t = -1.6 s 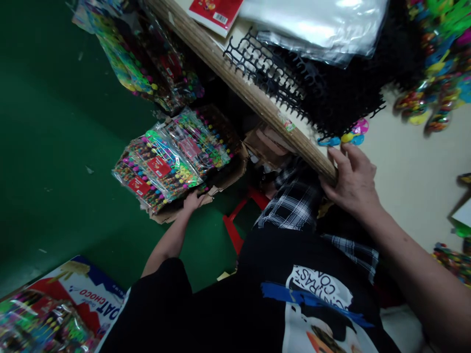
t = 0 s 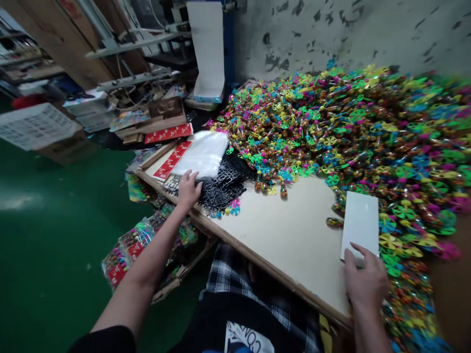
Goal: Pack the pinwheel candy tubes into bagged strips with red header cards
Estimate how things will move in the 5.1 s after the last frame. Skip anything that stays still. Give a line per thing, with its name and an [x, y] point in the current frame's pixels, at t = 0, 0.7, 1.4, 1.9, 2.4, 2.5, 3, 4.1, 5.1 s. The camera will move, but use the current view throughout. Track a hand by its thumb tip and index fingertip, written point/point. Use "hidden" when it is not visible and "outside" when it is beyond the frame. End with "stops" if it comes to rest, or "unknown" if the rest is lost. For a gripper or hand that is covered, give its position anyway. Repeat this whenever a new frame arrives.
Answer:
black plastic holder strip: hidden hidden [293, 235] [264, 235] [267, 236] [271, 240] [281, 240] [281, 239] [288, 253]
candy tube with blue pinwheel: hidden hidden hidden hidden [293, 203] [301, 217] [312, 211] [318, 218] [305, 222]
candy tube with blue pinwheel: hidden hidden hidden hidden hidden hidden hidden [299, 229] [291, 215]
left hand: [201, 183]/[201, 176] [236, 159]/[237, 156] [300, 192]/[290, 201] [271, 205]/[265, 211] [277, 209]/[270, 209] [283, 211]/[276, 210] [297, 213]/[288, 212] [299, 212]/[291, 215] [310, 222]/[304, 225]
right hand: [347, 251]/[347, 245] [327, 243]/[323, 240] [292, 240]/[287, 232] [285, 212]/[284, 208] [300, 210]/[306, 206] [307, 218]/[307, 216] [321, 226]/[319, 213] [325, 227]/[322, 220] [309, 228]/[311, 225]

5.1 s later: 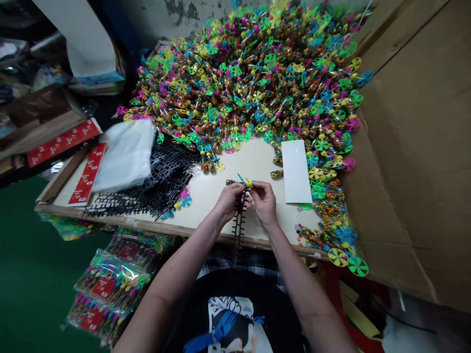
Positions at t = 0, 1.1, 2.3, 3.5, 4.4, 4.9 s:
black plastic holder strip: [240, 220] [260, 215] [231, 214] [229, 214] [239, 217] [244, 221]
candy tube with blue pinwheel: [249, 184] [267, 184] [246, 187] [241, 190] hidden hidden
candy tube with blue pinwheel: [234, 183] [242, 183] [237, 185] [238, 193] hidden hidden
candy tube with blue pinwheel: hidden hidden hidden [205, 161] [231, 183] [233, 184]
candy tube with blue pinwheel: hidden hidden hidden [213, 155] [256, 189] [250, 189]
left hand: [249, 184]/[245, 189] [242, 182]/[245, 185] [240, 190]/[241, 181] [209, 171]/[206, 169] [245, 185]/[239, 192] [248, 186]/[242, 191]
right hand: [250, 190]/[253, 186] [262, 190]/[264, 183] [246, 193]/[245, 186] [216, 163]/[215, 157] [248, 194]/[252, 195] [250, 201]/[244, 195]

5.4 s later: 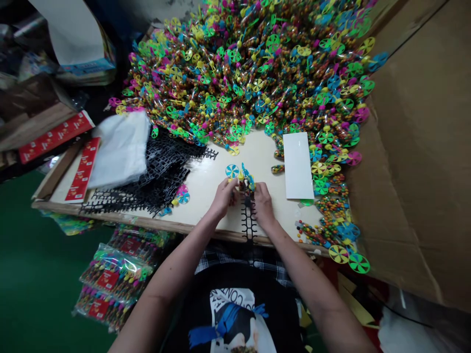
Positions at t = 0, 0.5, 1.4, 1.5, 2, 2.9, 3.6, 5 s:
candy tube with blue pinwheel: [233, 180] [237, 179] [238, 181] [240, 180] [244, 182] [243, 185] [243, 185] hidden
candy tube with yellow pinwheel and blue cap: hidden hidden hidden hidden hidden hidden [233, 162] [239, 181]
candy tube with green pinwheel and yellow cap: hidden hidden hidden hidden hidden hidden [250, 149] [256, 180]
left hand: [240, 177]/[237, 186] [238, 180]/[240, 180] [246, 185]/[242, 184] [245, 185]/[243, 182] [245, 189]/[244, 181] [231, 182]/[233, 176] [221, 163]/[230, 160] [253, 190]/[249, 191]
right hand: [249, 192]/[245, 190] [251, 189]/[247, 189] [253, 193]/[248, 188] [252, 194]/[249, 188] [252, 195]/[250, 187] [266, 172]/[260, 172] [255, 153]/[243, 142] [254, 188]/[250, 182]

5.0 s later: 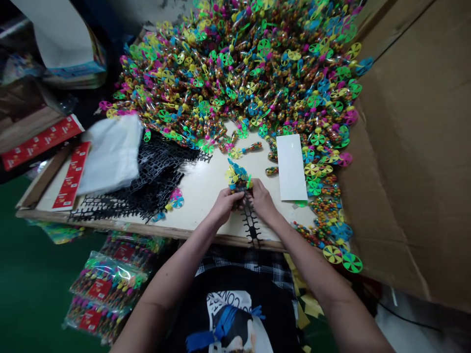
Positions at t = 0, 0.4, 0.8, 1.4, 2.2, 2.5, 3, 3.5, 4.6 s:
left hand: [246, 193]/[243, 194] [246, 192]/[240, 194] [250, 192]/[244, 195] [253, 194]/[245, 196] [237, 189]/[233, 183] [240, 192]/[235, 185] [240, 191]/[234, 186] [240, 191]/[234, 187] [240, 194]/[241, 189]

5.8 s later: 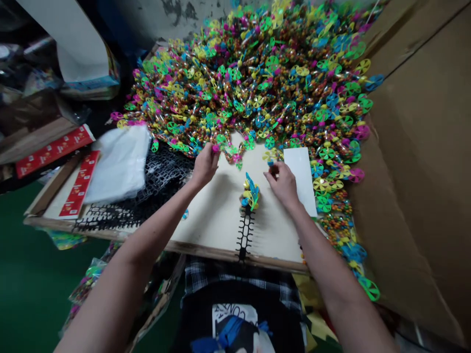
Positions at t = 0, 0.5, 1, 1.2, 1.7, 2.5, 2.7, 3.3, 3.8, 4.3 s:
black plastic holder strip: [245, 230] [246, 235] [248, 237] [249, 237] [250, 235] [247, 239] [253, 239] [253, 239] [253, 239] [250, 234]
candy tube with yellow pinwheel and blue cap: [272, 166] [257, 215] [256, 213] [256, 212] [258, 211] hidden hidden hidden hidden hidden
candy tube with green pinwheel and pink cap: [216, 148] [236, 211] [236, 209] [236, 210] [233, 208] [241, 212] [245, 215] [245, 215] [245, 215] [243, 207]
candy tube with green pinwheel and pink cap: hidden hidden hidden hidden hidden hidden hidden [216, 140] [216, 183] [232, 221]
candy tube with green pinwheel and pink cap: hidden hidden hidden hidden hidden hidden hidden [246, 162] [286, 194] [265, 220]
left hand: [220, 154]/[220, 158] [254, 217]/[245, 221] [256, 217]/[245, 220] [257, 216]/[246, 220] [240, 215]/[236, 212] [242, 220]/[240, 212] [241, 223]/[243, 216] [217, 149]/[225, 149] [224, 185]/[219, 190] [250, 224]/[243, 226]
right hand: [265, 175]/[267, 171] [254, 219]/[254, 216] [254, 224]/[252, 218] [251, 222]/[250, 218] [253, 219]/[252, 217] [255, 224]/[250, 214] [265, 200]/[257, 193] [253, 159]/[249, 162] [275, 202]/[273, 196] [259, 228]/[262, 220]

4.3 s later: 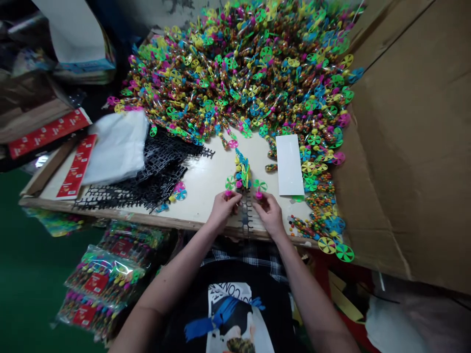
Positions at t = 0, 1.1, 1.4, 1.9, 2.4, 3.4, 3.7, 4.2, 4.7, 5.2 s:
candy tube with green pinwheel and pink cap: [229, 193] [234, 185] [237, 185] [240, 185] [241, 188] [241, 188] [241, 188] [242, 185] stops
candy tube with green pinwheel and pink cap: [259, 194] [250, 185] [251, 183] [249, 185] [250, 187] [250, 187] [250, 187] hidden hidden hidden
candy tube with green pinwheel and pink cap: hidden hidden hidden hidden hidden [245, 139] [286, 162] [261, 199] [257, 199] [259, 196]
left hand: [246, 194]/[239, 199] [240, 195]/[238, 184] [241, 194]/[236, 188] [242, 193]/[239, 188] [230, 182]/[233, 177] [219, 140]/[223, 142] [216, 155]/[223, 155] [243, 197]/[243, 191] [239, 191]/[242, 188] [240, 192]/[244, 188]
right hand: [253, 202]/[256, 195] [249, 191]/[248, 187] [248, 191]/[248, 186] [248, 192]/[246, 188] [269, 173]/[265, 171] [248, 137]/[249, 137] [274, 169]/[276, 167] [253, 201]/[254, 202] [248, 202]/[251, 202] [246, 201]/[250, 203]

